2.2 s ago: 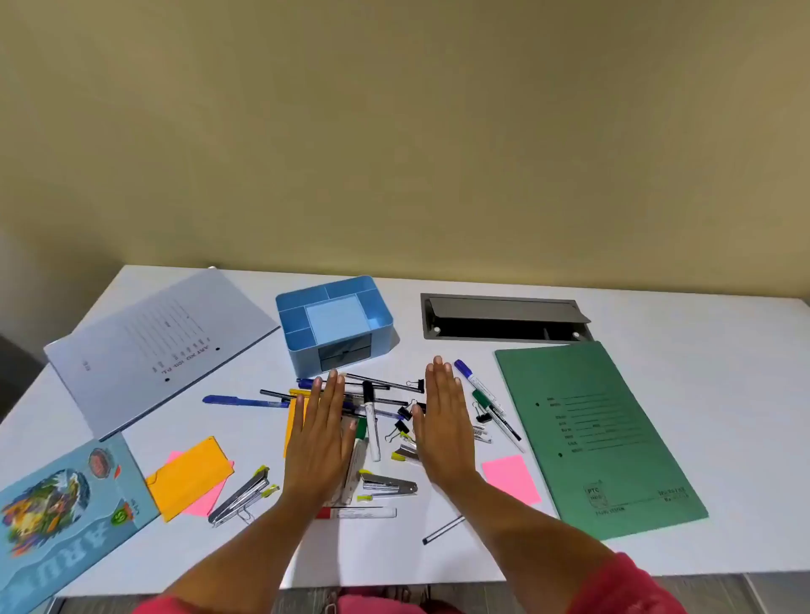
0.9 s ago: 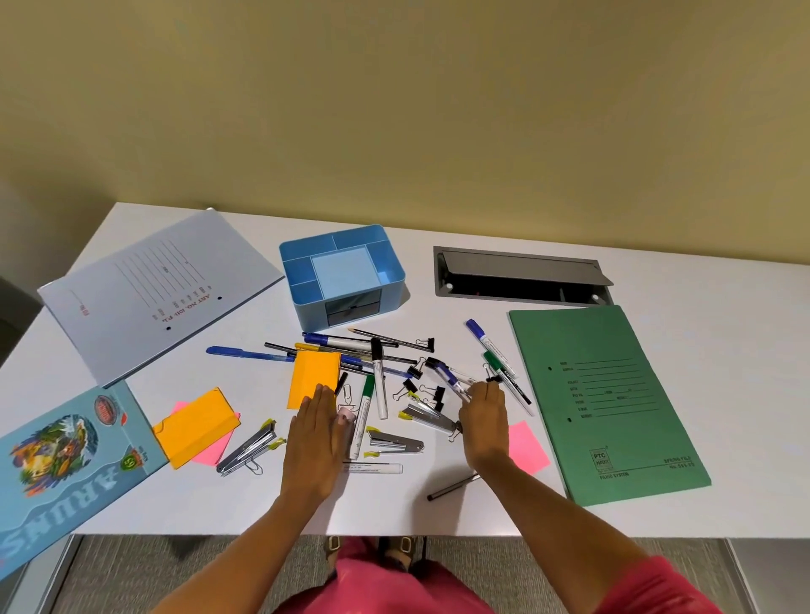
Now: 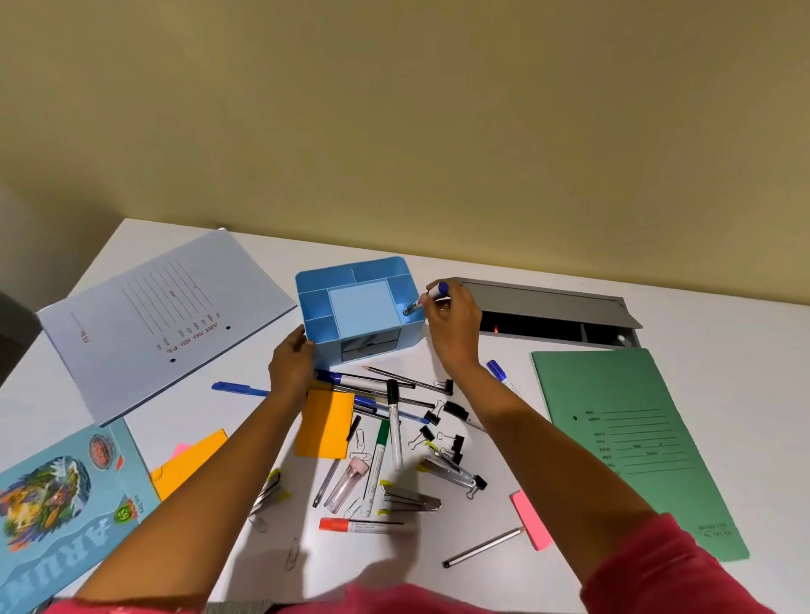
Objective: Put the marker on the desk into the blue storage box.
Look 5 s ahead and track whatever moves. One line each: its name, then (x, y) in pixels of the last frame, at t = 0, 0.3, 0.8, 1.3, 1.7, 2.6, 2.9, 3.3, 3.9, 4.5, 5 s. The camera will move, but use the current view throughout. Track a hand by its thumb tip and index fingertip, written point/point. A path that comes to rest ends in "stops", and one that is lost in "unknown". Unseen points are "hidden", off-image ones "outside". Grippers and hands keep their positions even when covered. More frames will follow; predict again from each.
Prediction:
blue-capped white marker: (427, 299) (424, 304) (423, 300) (409, 274) stops
black-capped white marker: (395, 422) (395, 422) (395, 422) (395, 422) (410, 382) (411, 291) stops
blue-capped white marker: (502, 379) (502, 379) (502, 379) (502, 379) (502, 379) (502, 379) (502, 379) (498, 378) (440, 285) (413, 295) (413, 295)
right hand: (429, 296)/(432, 290) (419, 303)/(421, 301) (430, 296)/(441, 282) (403, 385)/(414, 390) (404, 376)/(412, 384) (420, 280)/(429, 273) (465, 297)/(468, 292) (485, 376)/(499, 365) (447, 275)/(455, 255) (427, 290)/(432, 271) (376, 388)/(372, 379)

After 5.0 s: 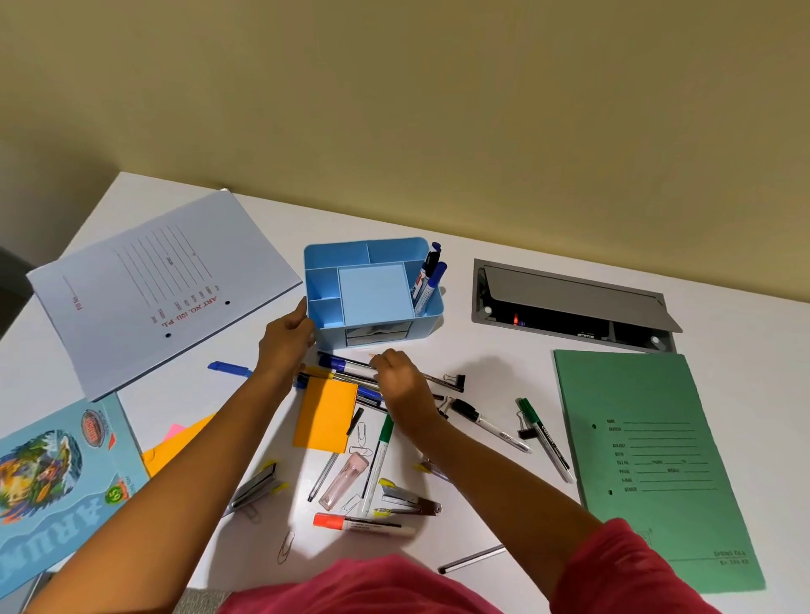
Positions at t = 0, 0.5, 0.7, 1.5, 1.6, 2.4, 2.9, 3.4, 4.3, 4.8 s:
blue-capped white marker: (353, 367) (386, 377) (406, 359) (428, 292) stops
green-capped white marker: (377, 462) (377, 462) (377, 462) (377, 462) (377, 462) (377, 462) (377, 462) (382, 442) (432, 285) (414, 305)
blue-capped clear ballpoint pen: (376, 398) (376, 398) (376, 398) (376, 398) (376, 398) (382, 400) (404, 398) (421, 409) stops
right hand: (382, 381)/(378, 371) (396, 431)/(410, 398) (417, 376)/(421, 368) (438, 282)/(453, 271) (447, 287)/(463, 270) (385, 399)/(388, 388) (408, 398)/(408, 391) (376, 424)/(396, 401) (441, 273)/(445, 262) (494, 332)/(496, 322)

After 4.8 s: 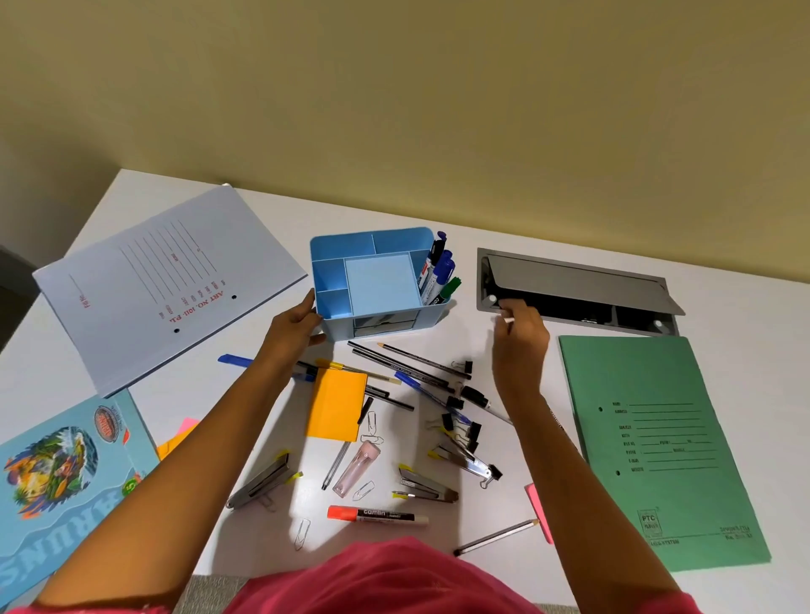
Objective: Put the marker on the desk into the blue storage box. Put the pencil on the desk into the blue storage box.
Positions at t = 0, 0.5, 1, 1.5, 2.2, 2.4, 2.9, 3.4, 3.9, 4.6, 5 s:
green-capped white marker: hidden (538, 380) (468, 266) (448, 288) (442, 296) stops
black-capped white marker: (489, 406) (489, 406) (489, 406) (489, 406) (482, 393) (486, 397) (472, 268) (445, 276) stops
left hand: (320, 311)/(315, 289) (324, 308)/(316, 288) (322, 309)/(317, 290) (322, 309)/(316, 289) (323, 309)/(315, 289) (323, 309)/(316, 290) (324, 308)/(316, 290) (249, 345)/(253, 345) (236, 368)/(240, 368) (291, 452)/(304, 436) (333, 491)/(329, 455)
right hand: (501, 319)/(503, 308) (539, 384)/(542, 374) (489, 260)/(495, 247) (457, 280)/(458, 265) (476, 395)/(479, 382) (481, 397)/(484, 379) (475, 274)/(492, 251) (449, 275)/(455, 257) (456, 287)/(463, 268) (489, 460)/(487, 440) (398, 534)/(395, 480)

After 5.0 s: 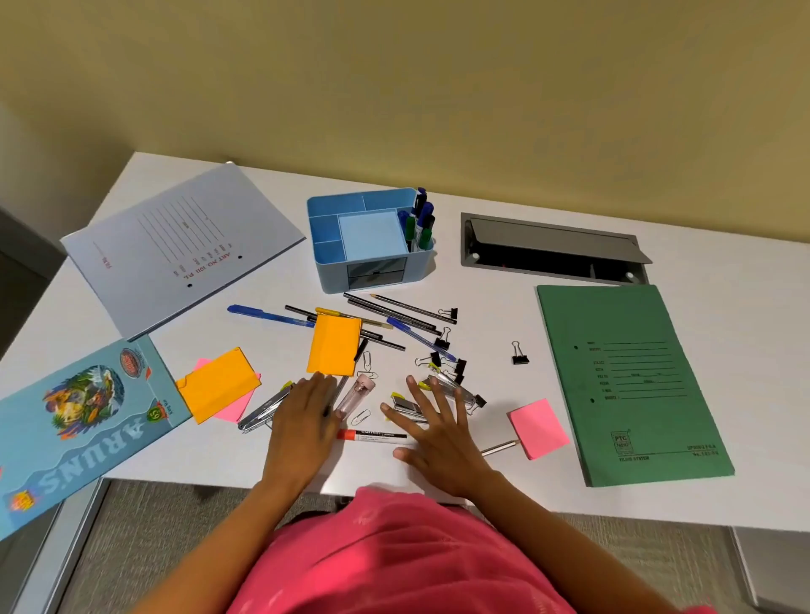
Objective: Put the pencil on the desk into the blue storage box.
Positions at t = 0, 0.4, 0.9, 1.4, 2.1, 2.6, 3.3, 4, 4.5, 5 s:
red-capped white marker: (376, 437) (379, 421) (367, 417) (420, 327) (434, 220) hidden hidden (423, 234) stops
black and silver striped pencil: (414, 309) (414, 309) (414, 309) (414, 309) (414, 309) (414, 309) (414, 309) (414, 309) (396, 307) (398, 314)
silver stapler with yellow tips: (408, 409) (413, 396) (434, 401) (426, 403) stops
left hand: (333, 411)/(329, 385) (332, 432)/(327, 398) (315, 442)/(310, 405) (288, 368)/(280, 338) (322, 252)/(308, 237) (324, 258)/(308, 239) (324, 260)/(310, 242) stops
right hand: (392, 447)/(388, 403) (421, 417)/(411, 384) (386, 432)/(385, 413) (405, 329)/(407, 323) (424, 216)/(437, 213) (391, 216)/(410, 181) (407, 220)/(414, 223) (403, 268)/(393, 261) (416, 312)/(411, 305) (419, 320)/(413, 307)

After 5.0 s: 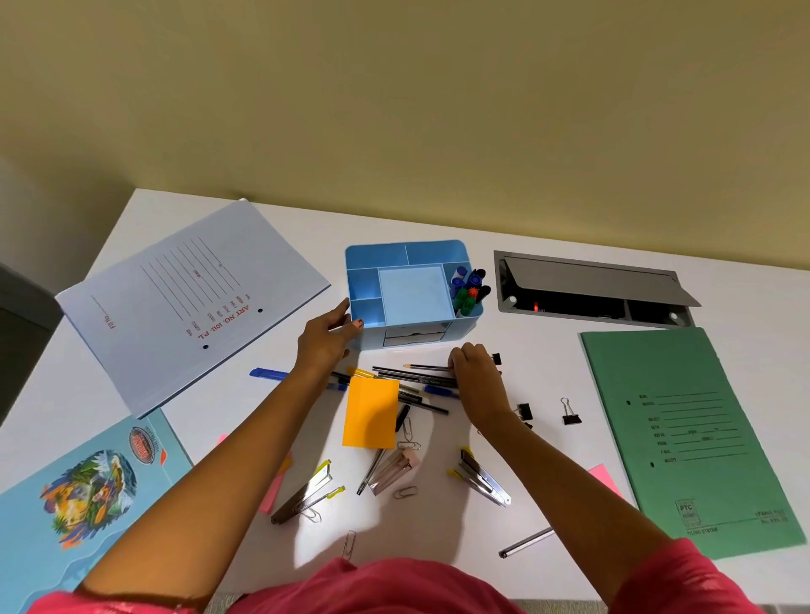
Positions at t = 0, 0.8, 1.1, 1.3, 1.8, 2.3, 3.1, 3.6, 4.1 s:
black and silver striped pencil: (435, 368) (391, 289) (379, 295) stops
black and silver striped pencil: (419, 375) (419, 375) (419, 375) (419, 375) (425, 379) (450, 311) (383, 293) stops
black and silver striped pencil: (421, 381) (421, 381) (421, 381) (421, 381) (421, 381) (421, 381) (421, 381) (426, 375) (403, 286)
right hand: (460, 377)/(453, 362) (392, 287)/(396, 283) (416, 302)/(418, 289) (435, 349)/(433, 345) (455, 392)/(451, 382) (428, 324)/(431, 321) (437, 352)/(432, 357) (456, 393)/(449, 382) (394, 295)/(397, 295)

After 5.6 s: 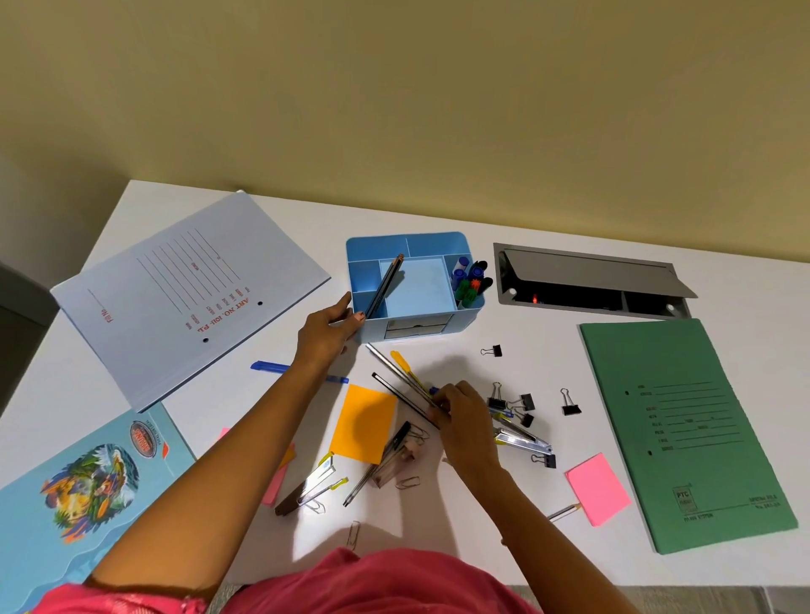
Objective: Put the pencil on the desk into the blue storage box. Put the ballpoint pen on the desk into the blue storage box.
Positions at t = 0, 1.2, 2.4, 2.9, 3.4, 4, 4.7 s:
black and silver striped pencil: (401, 375) (374, 280) stops
black and silver striped pencil: (406, 400) (405, 396) (398, 285) (380, 281) stops
black and silver striped pencil: (557, 516) (557, 516) (557, 516) (557, 516) (557, 516) (535, 530) (409, 319)
left hand: (359, 312)/(345, 295) (359, 313)/(346, 296) (359, 311)/(346, 295) (360, 312)/(346, 295) (354, 327)/(347, 319) (329, 420)/(336, 407) (248, 459)/(266, 449)
right hand: (432, 403)/(436, 400) (415, 401)/(420, 390) (386, 280)/(382, 293) (402, 334)/(401, 314) (480, 446)/(474, 430) (545, 504)/(569, 504) (419, 309)/(427, 301)

